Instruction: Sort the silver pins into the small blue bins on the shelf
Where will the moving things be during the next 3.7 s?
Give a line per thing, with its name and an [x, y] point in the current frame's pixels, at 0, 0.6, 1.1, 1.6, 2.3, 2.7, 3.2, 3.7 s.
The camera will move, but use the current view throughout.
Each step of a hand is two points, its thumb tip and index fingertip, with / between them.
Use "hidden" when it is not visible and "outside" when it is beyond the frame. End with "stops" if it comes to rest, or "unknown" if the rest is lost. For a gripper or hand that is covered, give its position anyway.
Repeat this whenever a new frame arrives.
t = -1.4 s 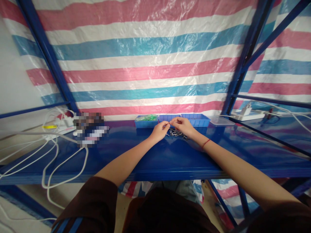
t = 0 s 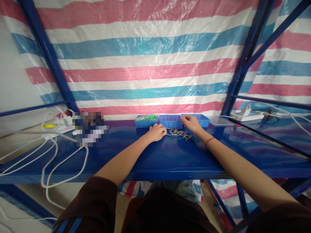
left hand: [166, 132]/[166, 135] [169, 124]/[168, 123] [167, 122]/[168, 122] [170, 126]/[170, 126] [170, 134]/[171, 135] [168, 128]/[172, 126] [170, 124]/[170, 124] [168, 124]/[169, 123]
right hand: [180, 118]/[181, 123] [168, 127]/[169, 128] [170, 124]/[170, 125] [172, 121]/[172, 121] [185, 118]/[187, 111] [172, 130]/[172, 131] [170, 128]/[170, 132] [171, 124]/[171, 125]

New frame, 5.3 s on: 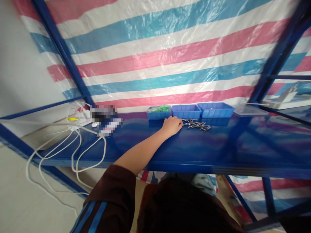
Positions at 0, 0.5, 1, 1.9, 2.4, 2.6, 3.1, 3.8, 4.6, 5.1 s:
silver pin: hidden hidden hidden [185, 115] [194, 103] [208, 98] hidden hidden hidden hidden
silver pin: hidden hidden hidden hidden hidden hidden hidden [186, 112] [185, 109] [195, 107]
left hand: [182, 124]/[182, 126] [184, 124]/[182, 126] [182, 123]/[181, 125] [184, 113]/[183, 113] [182, 114]/[183, 112] [178, 117]/[179, 116] [178, 125]/[180, 126] [185, 114]/[186, 116] [184, 112]/[183, 111] [167, 97]/[171, 98]

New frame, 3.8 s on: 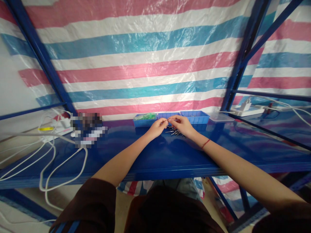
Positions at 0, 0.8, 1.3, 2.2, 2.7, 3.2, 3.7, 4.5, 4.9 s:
silver pin: [168, 120] [168, 117] [177, 116] hidden hidden hidden hidden hidden hidden
left hand: [168, 122]/[169, 124] [167, 120]/[166, 119] [151, 106]/[155, 107] [159, 113]/[165, 122] [165, 119]/[167, 118] [166, 119]/[166, 120] [162, 115]/[160, 115] [169, 133]/[170, 129] [168, 131]/[168, 133]
right hand: [169, 120]/[168, 121] [171, 120]/[172, 123] [176, 119]/[175, 121] [163, 118]/[162, 119] [164, 115]/[164, 117] [163, 115]/[163, 116] [166, 116]/[164, 118] [185, 109]/[182, 113] [173, 130]/[170, 131]

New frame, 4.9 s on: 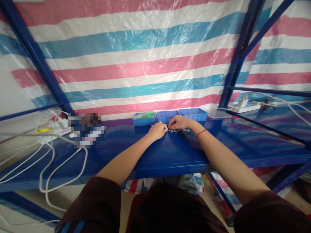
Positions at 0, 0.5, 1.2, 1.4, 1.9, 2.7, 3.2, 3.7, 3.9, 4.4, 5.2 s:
silver pin: hidden [167, 120] [165, 117] [166, 115] [170, 110] hidden hidden hidden hidden hidden hidden
silver pin: hidden hidden hidden hidden hidden [170, 119] [170, 119] [166, 119] [169, 117] [189, 110] hidden
left hand: [167, 129]/[167, 131] [167, 121]/[166, 121] [164, 118]/[164, 117] [164, 118]/[164, 117] [168, 124]/[169, 122] [166, 121]/[167, 124] [169, 121]/[171, 122] [168, 120]/[166, 120] [168, 120]/[166, 116] [175, 134]/[177, 134] [166, 123]/[169, 123]
right hand: [172, 128]/[169, 129] [167, 124]/[166, 125] [167, 121]/[167, 122] [168, 117]/[168, 117] [171, 108]/[171, 111] [174, 119]/[172, 118] [170, 119]/[169, 119] [171, 120]/[169, 121] [171, 118]/[170, 121] [189, 111]/[189, 111] [169, 122]/[169, 121]

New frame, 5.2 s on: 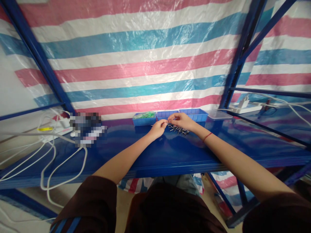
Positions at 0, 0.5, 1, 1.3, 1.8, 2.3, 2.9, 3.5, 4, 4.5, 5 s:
silver pin: [168, 121] [168, 120] [168, 118] [180, 111] [185, 111] hidden hidden hidden hidden hidden hidden
silver pin: hidden hidden hidden hidden hidden [169, 122] [168, 122] [168, 118] [194, 109] hidden hidden
left hand: [166, 123]/[169, 123] [168, 122]/[170, 123] [168, 120]/[167, 118] [172, 127]/[173, 121] [171, 132]/[173, 134] [167, 124]/[168, 119] [169, 124]/[170, 123] [169, 123]/[167, 119] [172, 132]/[174, 133] [166, 128]/[170, 125] [169, 123]/[168, 118]
right hand: [169, 122]/[169, 121] [168, 120]/[170, 121] [169, 120]/[169, 121] [180, 112]/[181, 115] [184, 112]/[184, 114] [171, 123]/[170, 123] [169, 122]/[170, 123] [172, 121]/[172, 124] [193, 110]/[193, 113] [174, 124]/[174, 125] [171, 125]/[171, 125]

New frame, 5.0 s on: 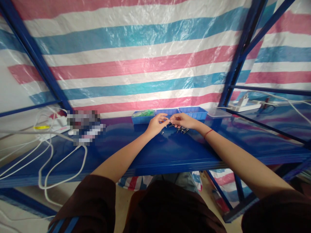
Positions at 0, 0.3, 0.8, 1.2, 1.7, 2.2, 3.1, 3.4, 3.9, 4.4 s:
silver pin: hidden hidden hidden hidden hidden [169, 125] [168, 119] [168, 118] [169, 116] hidden
left hand: [169, 121]/[168, 117] [168, 119]/[167, 119] [167, 119]/[166, 118] [170, 123]/[170, 124] [170, 130]/[170, 129] [169, 129]/[168, 128] [168, 119]/[167, 119] [167, 118]/[166, 118] [167, 120]/[167, 120] [169, 129]/[171, 127]
right hand: [170, 123]/[170, 124] [170, 123]/[169, 123] [170, 118]/[171, 118] [170, 117]/[171, 117] [191, 110]/[190, 104] [173, 127]/[170, 127] [169, 121]/[168, 121] [168, 121]/[168, 121] [169, 116]/[170, 117] [189, 109]/[192, 105]

